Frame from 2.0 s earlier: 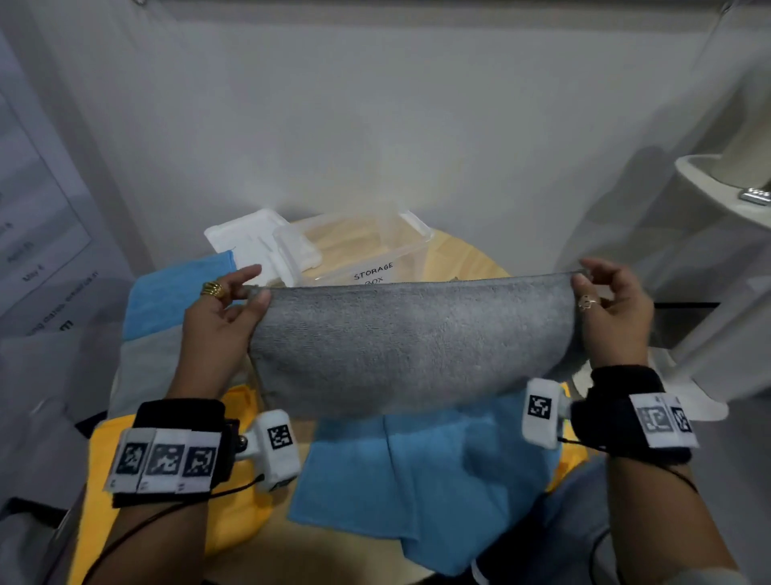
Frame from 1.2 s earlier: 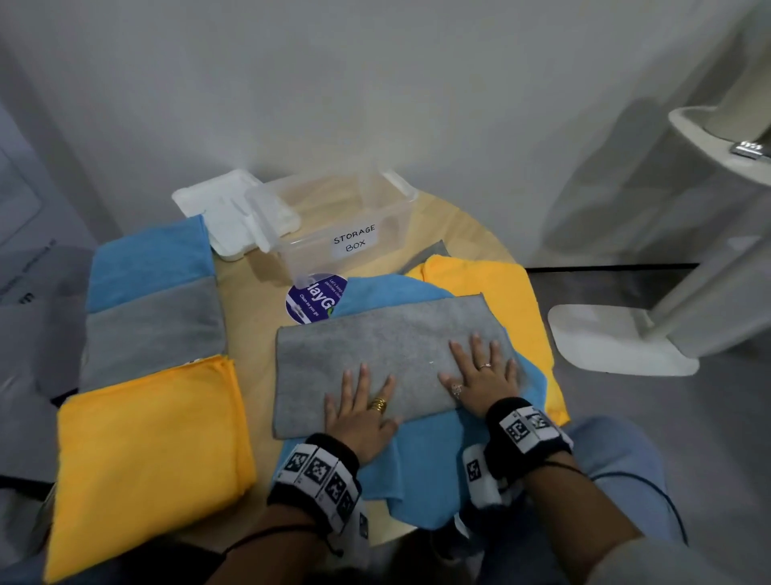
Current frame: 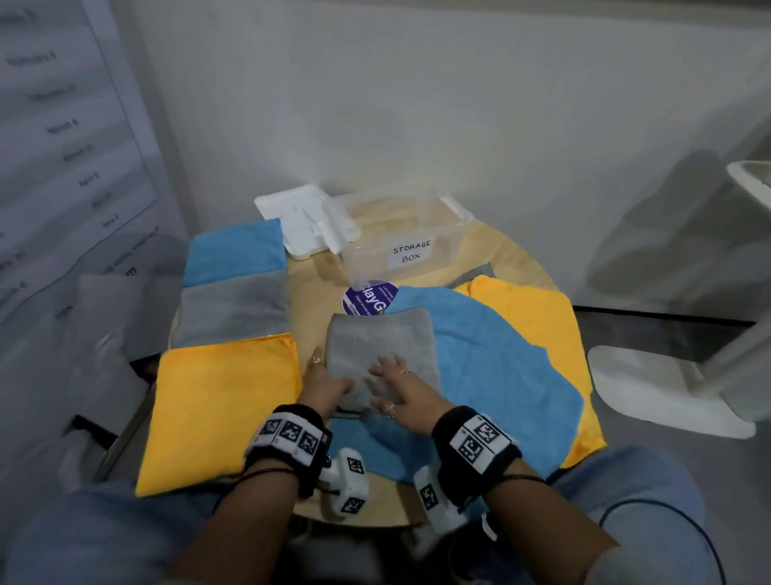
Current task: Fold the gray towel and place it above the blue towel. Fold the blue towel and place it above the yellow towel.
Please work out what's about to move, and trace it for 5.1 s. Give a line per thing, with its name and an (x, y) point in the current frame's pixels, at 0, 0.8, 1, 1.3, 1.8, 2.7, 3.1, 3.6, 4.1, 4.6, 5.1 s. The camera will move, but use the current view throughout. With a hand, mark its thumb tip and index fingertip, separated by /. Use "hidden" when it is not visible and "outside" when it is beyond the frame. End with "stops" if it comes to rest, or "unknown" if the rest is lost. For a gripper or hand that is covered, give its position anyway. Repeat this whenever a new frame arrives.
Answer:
gray towel: (381, 358) (385, 361) (393, 354) (384, 339) (292, 314) (224, 265) (238, 305) (229, 304) stops
blue towel: (482, 380) (482, 380) (482, 380) (482, 380) (482, 380) (482, 380) (482, 380) (412, 375) (439, 385) (434, 388) (442, 364)
yellow towel: (542, 332) (542, 332) (542, 332) (542, 332) (542, 332) (542, 332) (542, 332) (542, 332) (513, 318) (462, 291) (462, 291)
left hand: (354, 378)/(334, 347) (357, 396)/(345, 397) (359, 370)/(351, 360) (358, 319)/(386, 301) (227, 254)/(226, 285) (172, 290)/(170, 253) (195, 337)/(176, 307) (384, 384)/(384, 343) (389, 430)/(342, 355) (363, 376)/(342, 364) (331, 297)/(319, 287)
right hand: (374, 399)/(374, 364) (417, 365)/(429, 366) (423, 362)/(430, 362) (403, 337)/(424, 259) (342, 297)/(340, 297) (264, 268)/(256, 238) (266, 308)/(276, 285) (453, 362)/(457, 346) (438, 399)/(450, 360) (499, 382)/(516, 387) (533, 332)/(533, 338)

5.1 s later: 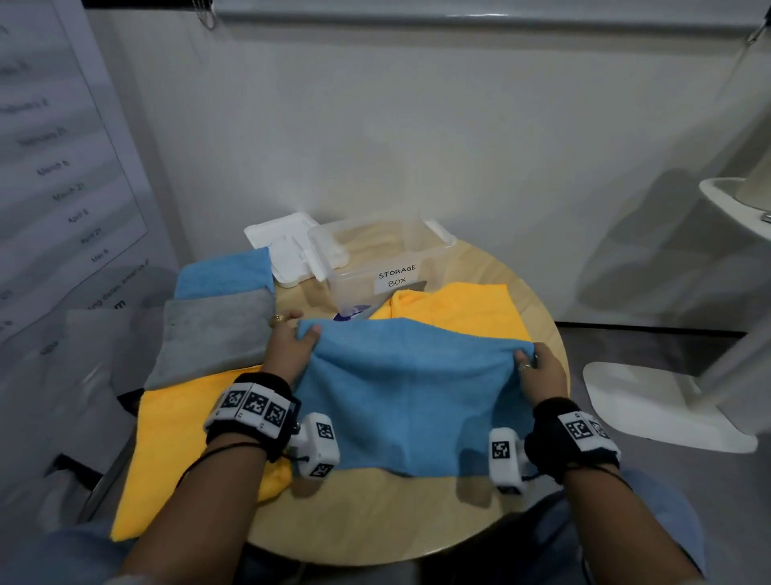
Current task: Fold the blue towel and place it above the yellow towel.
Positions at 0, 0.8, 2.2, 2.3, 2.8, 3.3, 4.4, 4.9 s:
blue towel: (412, 396) (380, 305) (421, 380) (421, 386) (408, 393) (402, 393) (382, 378) (442, 314)
left hand: (315, 325)/(304, 315) (256, 277)/(256, 256) (323, 323)/(311, 321) (339, 335)/(310, 321) (498, 418)/(500, 404) (507, 383)/(510, 397) (534, 354)/(528, 338) (452, 262)/(460, 261)
right hand: (519, 353)/(520, 359) (496, 275)/(505, 246) (528, 306)/(528, 310) (516, 314)/(528, 315) (533, 402)/(539, 404) (547, 395)/(541, 392) (541, 345)/(535, 326) (494, 323)/(503, 321)

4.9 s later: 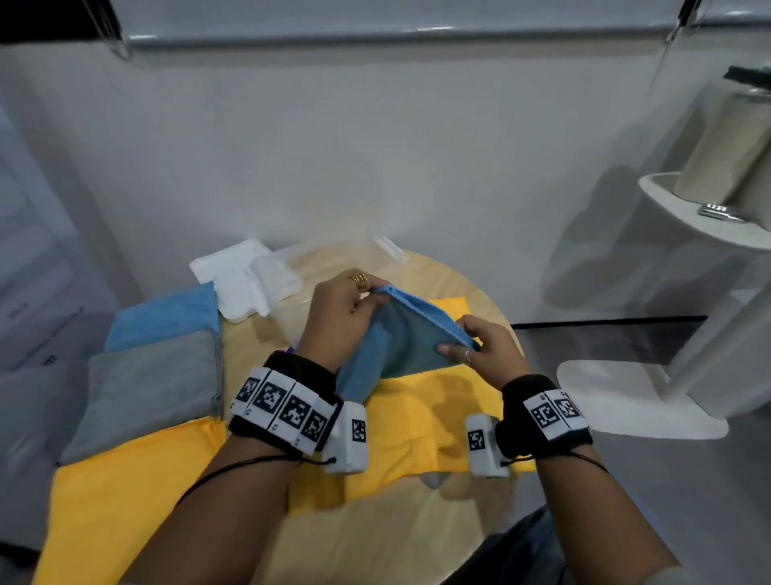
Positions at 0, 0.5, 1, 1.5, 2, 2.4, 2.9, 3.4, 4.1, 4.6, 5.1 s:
blue towel: (392, 340) (346, 237) (349, 290) (363, 228) (385, 442) (383, 443) (387, 434) (385, 430) (380, 438) (394, 398) (394, 408)
left hand: (382, 292)/(390, 289) (288, 139)/(286, 146) (284, 166)/(281, 176) (296, 138)/(288, 134) (309, 498)/(303, 508) (318, 492)/(302, 443) (311, 492)/(328, 477) (306, 472)/(329, 464) (332, 395)/(334, 411) (343, 372)/(353, 362) (351, 414)/(343, 405)
right hand: (439, 348)/(447, 345) (417, 166)/(417, 167) (430, 172)/(446, 187) (450, 137)/(475, 148) (401, 533)/(410, 522) (449, 476)/(423, 455) (426, 519)/(401, 483) (412, 511)/(424, 484) (436, 412)/(425, 419) (451, 372)/(451, 383) (456, 376)/(455, 388)

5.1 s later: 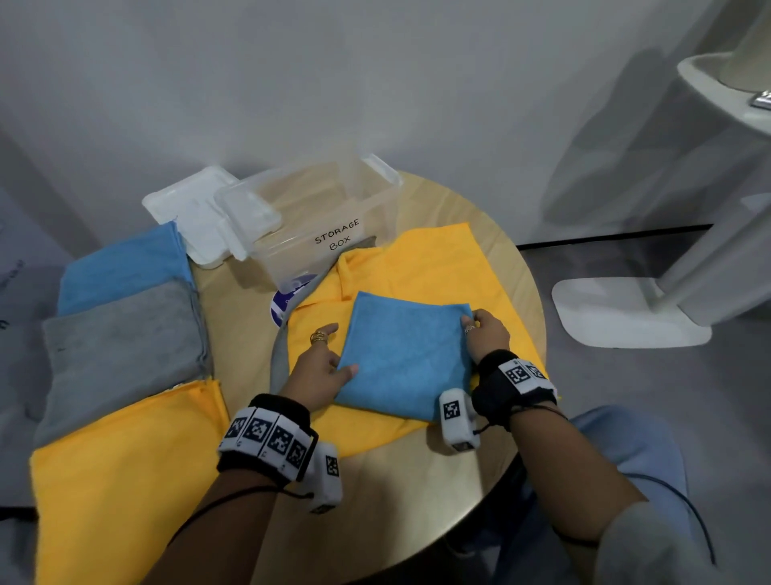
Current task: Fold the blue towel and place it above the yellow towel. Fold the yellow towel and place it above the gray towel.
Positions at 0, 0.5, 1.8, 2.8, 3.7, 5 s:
blue towel: (406, 356) (403, 357) (313, 324) (129, 263) (106, 265) (106, 265)
yellow towel: (422, 275) (422, 275) (422, 275) (422, 275) (407, 343) (415, 370)
left hand: (358, 364)/(348, 355) (359, 376)/(366, 344) (241, 318)/(245, 277) (102, 279)/(70, 240) (356, 430)/(334, 376) (326, 306)/(315, 301)
right hand: (468, 314)/(465, 326) (406, 364)/(420, 342) (342, 290)/(362, 248) (153, 258)/(173, 231) (414, 467)/(422, 374) (487, 381)/(508, 348)

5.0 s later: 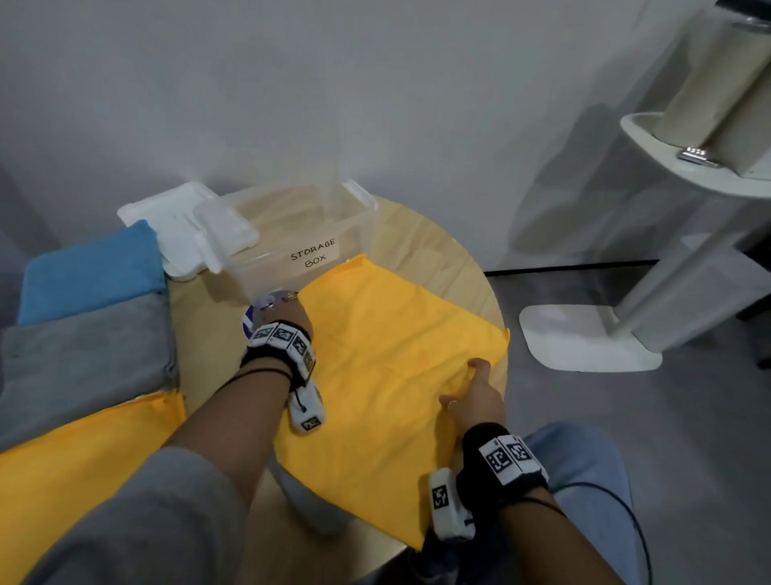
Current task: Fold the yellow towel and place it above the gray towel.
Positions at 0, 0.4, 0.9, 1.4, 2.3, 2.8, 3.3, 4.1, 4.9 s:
yellow towel: (385, 386) (385, 385) (381, 383) (333, 281) (315, 307) (328, 238) (364, 399) (305, 395) (294, 405)
left hand: (300, 321)/(289, 316) (310, 320)/(294, 303) (296, 298)/(290, 275) (172, 199)/(172, 171) (138, 274)/(119, 269) (110, 204)/(100, 225) (233, 470)/(248, 447) (262, 415)/(245, 391) (254, 433)/(219, 416)
right hand: (451, 396)/(472, 364) (457, 390)/(476, 378) (482, 381)/(467, 376) (488, 259)/(495, 237) (455, 226)/(449, 221) (487, 229)/(494, 212) (475, 407)/(486, 402) (267, 457)/(265, 421) (337, 410)/(364, 374)

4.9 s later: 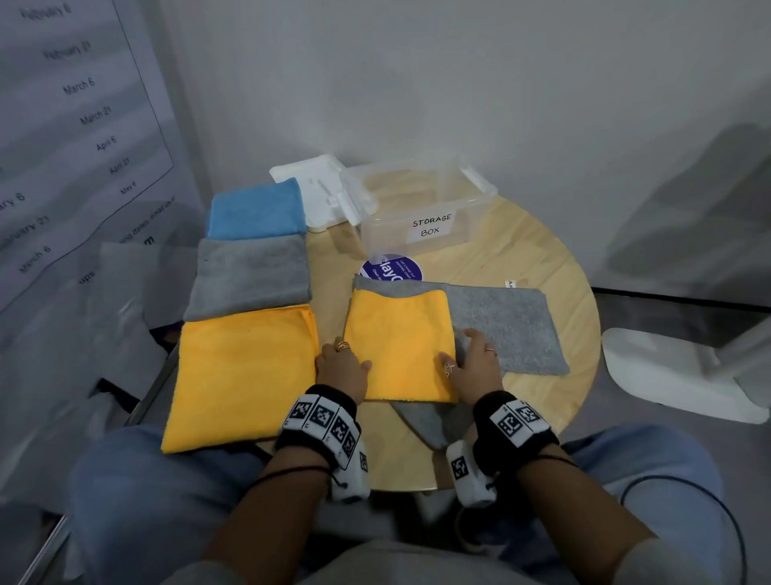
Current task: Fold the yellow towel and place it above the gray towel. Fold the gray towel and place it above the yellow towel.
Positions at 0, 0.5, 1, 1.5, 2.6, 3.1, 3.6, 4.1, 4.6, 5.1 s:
yellow towel: (400, 344) (413, 345) (223, 359) (220, 385) (287, 357) stops
gray towel: (488, 328) (488, 328) (488, 328) (488, 328) (455, 330) (488, 299) (531, 305) (531, 275) (494, 293) (470, 253)
left hand: (365, 358)/(338, 339) (374, 341)/(357, 326) (211, 361)/(198, 305) (238, 367)/(223, 312) (393, 368)/(383, 375) (435, 345)/(422, 345) (494, 323)/(508, 324) (421, 232)/(424, 244) (367, 179)/(376, 195) (360, 191)/(364, 178)
right hand: (440, 354)/(464, 332) (445, 329)/(446, 312) (305, 345)/(289, 296) (351, 352)/(341, 336) (459, 308)/(461, 288) (522, 300)/(518, 316) (540, 294)/(526, 300) (592, 239)/(575, 241) (601, 234)/(600, 228) (582, 216)/(581, 207)

